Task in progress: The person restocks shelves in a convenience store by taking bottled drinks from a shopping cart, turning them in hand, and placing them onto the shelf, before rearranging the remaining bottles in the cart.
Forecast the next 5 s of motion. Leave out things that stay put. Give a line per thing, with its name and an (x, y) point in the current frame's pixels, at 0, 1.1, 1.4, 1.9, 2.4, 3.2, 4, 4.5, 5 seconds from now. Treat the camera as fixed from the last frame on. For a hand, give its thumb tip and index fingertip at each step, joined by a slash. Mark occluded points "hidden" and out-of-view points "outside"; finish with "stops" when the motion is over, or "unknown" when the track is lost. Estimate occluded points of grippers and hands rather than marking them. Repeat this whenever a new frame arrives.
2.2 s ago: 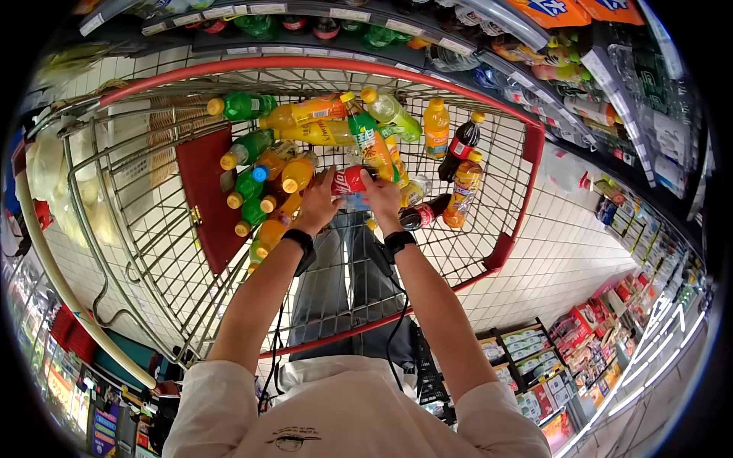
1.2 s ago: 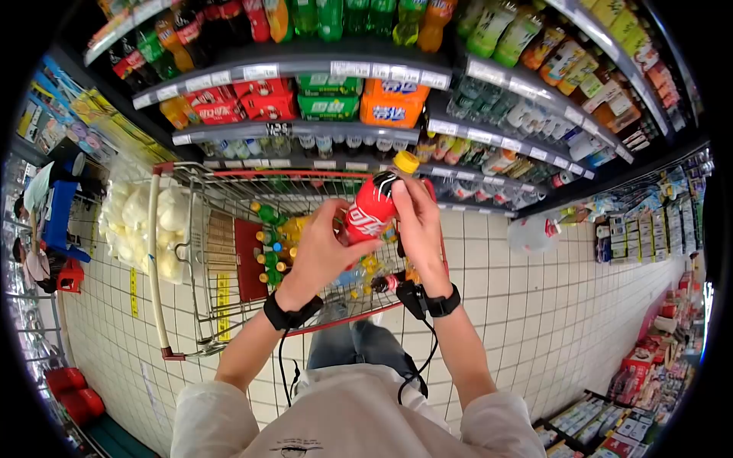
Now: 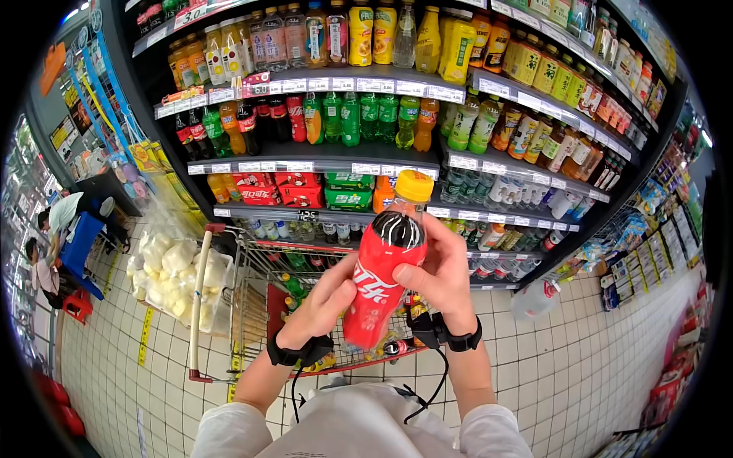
cola bottle with full red wrap and yellow cap: (385, 266) (367, 287) (365, 287) (361, 273) (334, 305) (337, 343) (337, 341) (346, 337) (349, 332)
left hand: (348, 280)/(382, 258) (324, 297)/(377, 289) (323, 299)/(372, 280) (338, 292)/(340, 265) (325, 313)/(318, 287) (328, 332)/(323, 315) (323, 331)/(322, 315) (324, 319)/(323, 317) (299, 244)/(297, 241)
right hand: (387, 270)/(395, 207) (377, 285)/(359, 234) (373, 282)/(356, 235) (352, 251)/(342, 224) (325, 301)/(318, 284) (329, 330)/(323, 321) (331, 333)/(326, 318) (353, 330)/(357, 319) (312, 245)/(312, 243)

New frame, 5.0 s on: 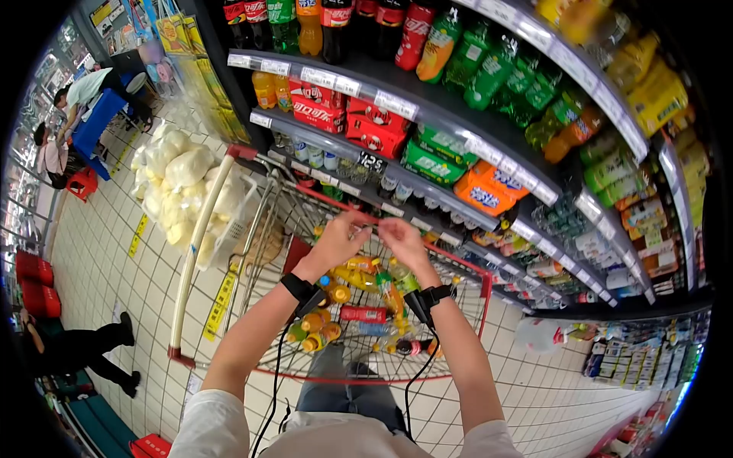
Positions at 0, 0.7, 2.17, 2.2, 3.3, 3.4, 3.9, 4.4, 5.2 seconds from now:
cola bottle with full red wrap and yellow cap: (415, 35) (415, 28) (382, 68) (386, 72) outside outside outside outside (531, 299)
left hand: (367, 229)/(364, 220) (404, 43)/(394, 36) (384, 83)/(348, 43) (385, 92)/(346, 49) unknown
right hand: (380, 228)/(379, 223) outside (362, 51)/(384, 4) (362, 56)/(384, 7) unknown

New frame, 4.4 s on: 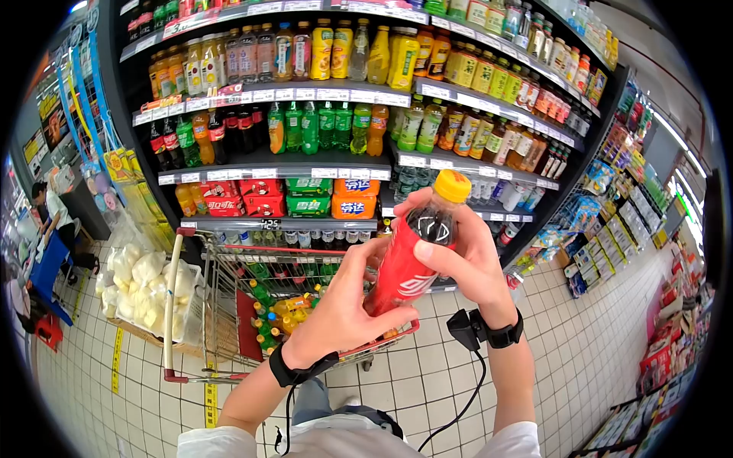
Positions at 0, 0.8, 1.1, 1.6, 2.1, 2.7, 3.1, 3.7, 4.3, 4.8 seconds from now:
cola bottle with full red wrap and yellow cap: (412, 254) (298, 179) (267, 164) (253, 131) (252, 124) (255, 119) (257, 118) (258, 127) stops
left hand: (410, 308)/(388, 237) (286, 199)/(281, 175) (258, 176)/(252, 160) (244, 141)/(239, 132) (248, 138)/(242, 131) (251, 134)/(245, 129) (253, 132)/(246, 129) (246, 140)/(244, 139) (281, 256)/(282, 260) (302, 330)/(298, 330)
right hand: (418, 243)/(410, 196) (284, 179)/(287, 161) (253, 170)/(259, 144) (244, 142)/(246, 120) (245, 131)/(249, 113) (249, 119)/(256, 111) (251, 117)/(259, 110) (258, 138)/(260, 136) (330, 226)/(328, 228) (349, 297)/(346, 300)

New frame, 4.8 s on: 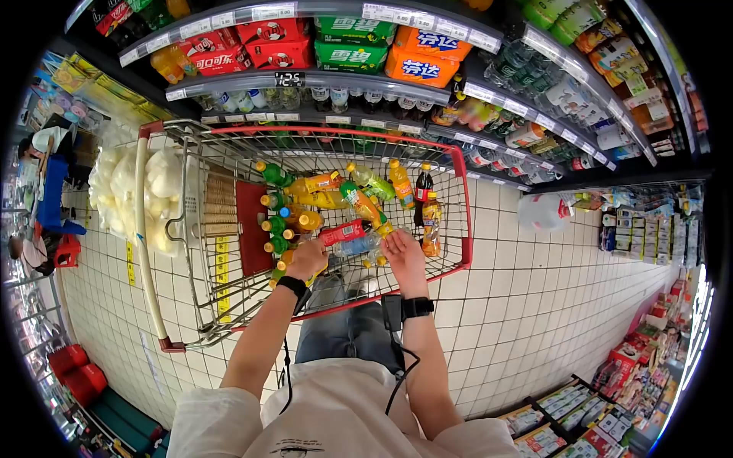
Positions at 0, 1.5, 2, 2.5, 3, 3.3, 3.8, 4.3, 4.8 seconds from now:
cola bottle with full red wrap and yellow cap: (344, 232) (348, 229) (346, 216) (363, 200) (430, 215) (432, 213) (292, 81) outside outside
left hand: (326, 251)/(321, 247) (332, 233)/(332, 218) (334, 231)/(332, 212) (356, 223)/(354, 193) (423, 260)/(404, 211) (427, 273)/(397, 224) (304, 152)/(292, 93) outside outside
right hand: (402, 229)/(396, 227) (356, 213)/(360, 218) (355, 203)/(360, 200) (377, 193)/(373, 176) (483, 203)/(470, 151) (469, 204)/(460, 136) (260, 92)/outside outside outside

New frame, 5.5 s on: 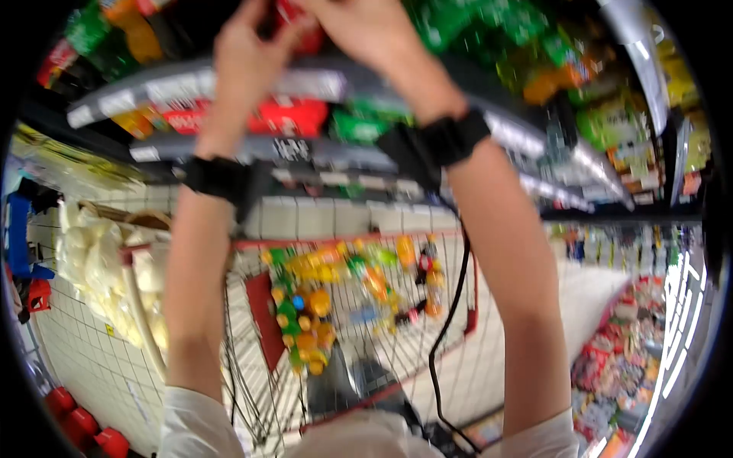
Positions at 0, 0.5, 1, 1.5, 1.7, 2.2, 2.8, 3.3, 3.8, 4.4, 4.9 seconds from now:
cola bottle with full red wrap and yellow cap: (298, 23) (322, 17) (352, 11) stops
dark cola bottle with red label band: (410, 315) (410, 315) (410, 315) (410, 315) (410, 315) (410, 315) (409, 315) (418, 319) (488, 359) (550, 413) (540, 409)
left hand: (295, 15)/outside (409, 231)/(407, 217) (436, 363)/(428, 358) (452, 399)/(441, 393) (461, 384)/(450, 378) (415, 328)/(402, 329) (407, 324)/(395, 328) (423, 328)/(413, 325) (519, 383)/(515, 379) (588, 442)/(591, 430) (595, 429)/(588, 419)
right hand: outside/(312, 0) (548, 218)/(529, 211) (518, 338)/(514, 340) (508, 367)/(506, 373) (500, 358)/(498, 364) (456, 303)/(447, 307) (422, 311)/(421, 312) (436, 314)/(434, 307) (507, 386)/(502, 353) (567, 438)/(578, 413) (577, 425)/(571, 406)

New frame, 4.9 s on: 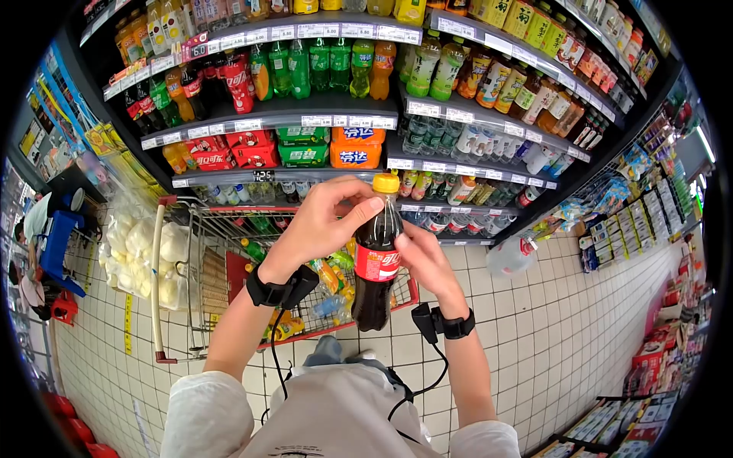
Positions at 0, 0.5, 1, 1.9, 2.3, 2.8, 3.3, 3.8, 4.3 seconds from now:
dark cola bottle with red label band: (377, 256) (381, 265) (336, 255) (349, 252) (345, 251) (338, 243) (333, 242) (327, 236) (327, 238)
left hand: (378, 198)/(374, 200) (382, 217)/(378, 214) (336, 243)/(333, 233) (350, 256)/(348, 248) (345, 254)/(342, 246) (337, 256)/(334, 243) (329, 256)/(327, 244) (333, 256)/(327, 239) (344, 262)/(344, 248)
right hand: (394, 233)/(379, 218) (395, 246)/(385, 232) (340, 258)/(339, 240) (352, 261)/(348, 246) (351, 256)/(350, 245) (361, 229)/(371, 226) (362, 232)/(367, 229) (354, 241)/(355, 235) (360, 243)/(358, 234)

